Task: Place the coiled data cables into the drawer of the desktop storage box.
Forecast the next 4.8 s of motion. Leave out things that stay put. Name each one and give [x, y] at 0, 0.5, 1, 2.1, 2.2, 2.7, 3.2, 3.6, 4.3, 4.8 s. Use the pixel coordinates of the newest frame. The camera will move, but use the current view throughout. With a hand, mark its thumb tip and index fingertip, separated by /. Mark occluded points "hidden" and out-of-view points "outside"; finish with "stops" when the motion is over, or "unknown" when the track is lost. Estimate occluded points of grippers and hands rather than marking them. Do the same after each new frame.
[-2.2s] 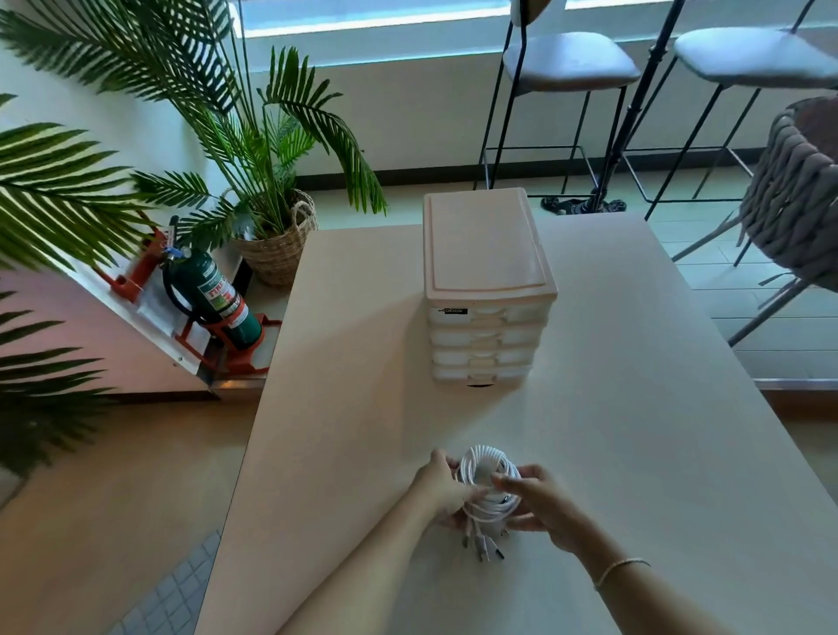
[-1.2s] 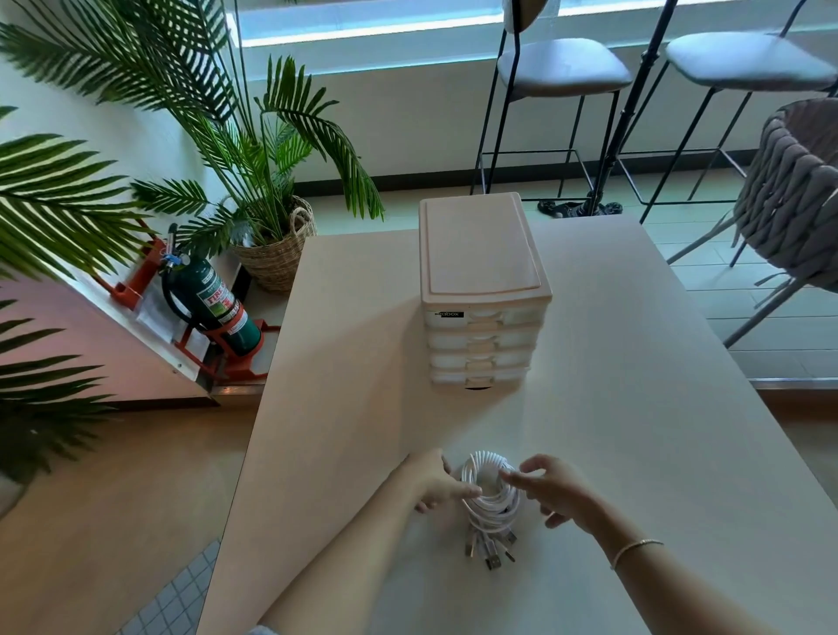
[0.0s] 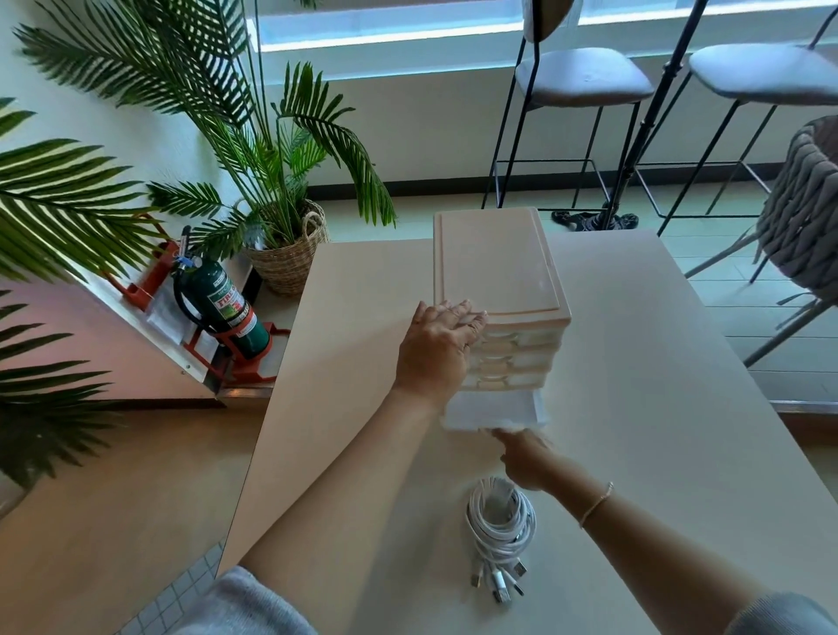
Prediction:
translucent white plastic drawer: [494, 411] [491, 428] stops
left hand: [463, 348]/[483, 327] [476, 335]/[482, 332] [475, 348]/[475, 308] [482, 522]/[474, 516] [482, 522]/[475, 518] [483, 517]/[482, 506] [481, 530]/[487, 520] [478, 525]/[490, 517] [508, 504]/[504, 510] [512, 494]/[510, 498]
right hand: [512, 448]/[485, 422] [507, 445]/[490, 427] [507, 451]/[497, 438] [494, 512]/[511, 514] [497, 510]/[509, 509] [497, 493]/[504, 512] [513, 491]/[503, 505] [523, 490]/[513, 502] [505, 510]/[491, 511] [514, 531]/[486, 513]

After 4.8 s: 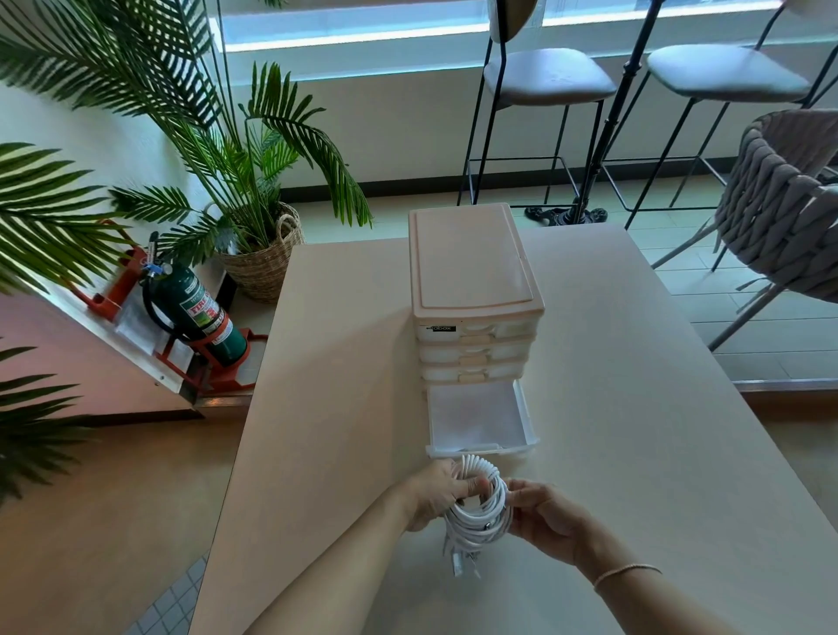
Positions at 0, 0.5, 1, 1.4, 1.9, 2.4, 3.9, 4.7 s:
coiled white data cables: [477, 507] [478, 505] [478, 502] [475, 507] [478, 508] [479, 474] [481, 420] [478, 404]
left hand: [496, 482]/[494, 486] [494, 483]/[497, 481] [493, 481]/[496, 478] [490, 496]/[484, 482] [496, 497]/[491, 483] [498, 452]/[476, 443] [483, 405]/[476, 413] [480, 405]/[466, 398]
right hand: [499, 517]/[472, 502] [501, 513]/[469, 496] [502, 508]/[469, 490] [500, 526]/[483, 514] [511, 533]/[486, 522] [498, 485]/[470, 459] [477, 391]/[477, 403] [474, 400]/[477, 382]

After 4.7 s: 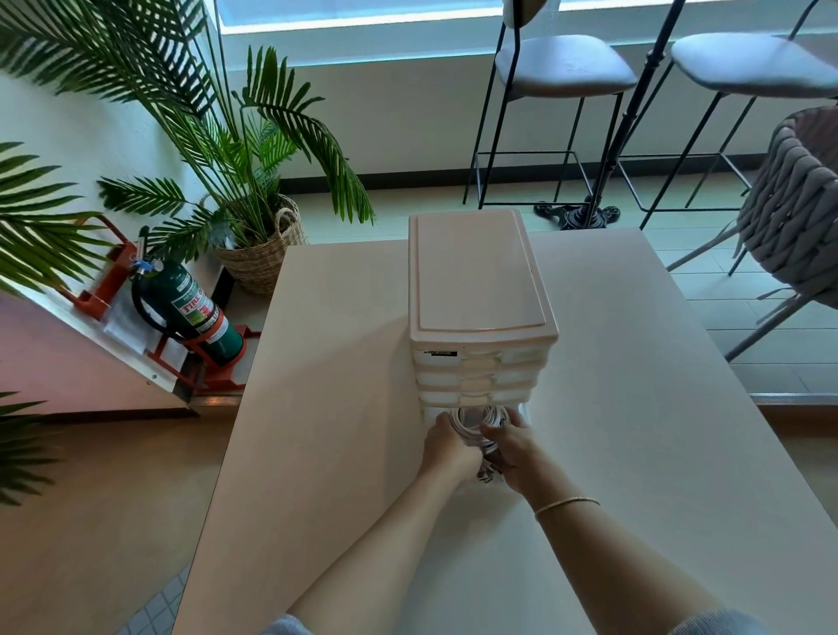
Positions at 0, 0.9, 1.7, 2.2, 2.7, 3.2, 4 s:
coiled white data cables: [481, 435] [474, 437] [481, 438] [481, 438] [474, 417] hidden hidden
translucent white plastic drawer: [477, 444] [477, 444] [477, 444] [479, 452] [476, 426] [478, 411] [471, 420]
left hand: [482, 436]/[467, 426] [474, 447]/[463, 423] [454, 387]/[458, 367] [506, 328]/[487, 291] [509, 327]/[488, 293] [507, 327]/[488, 292] [499, 329]/[479, 297]
right hand: [476, 428]/[479, 407] [481, 416]/[496, 433] [519, 427]/[511, 418] [517, 493]/[538, 420] [507, 441]/[548, 388] [493, 411]/[544, 385] [529, 404]/[550, 384]

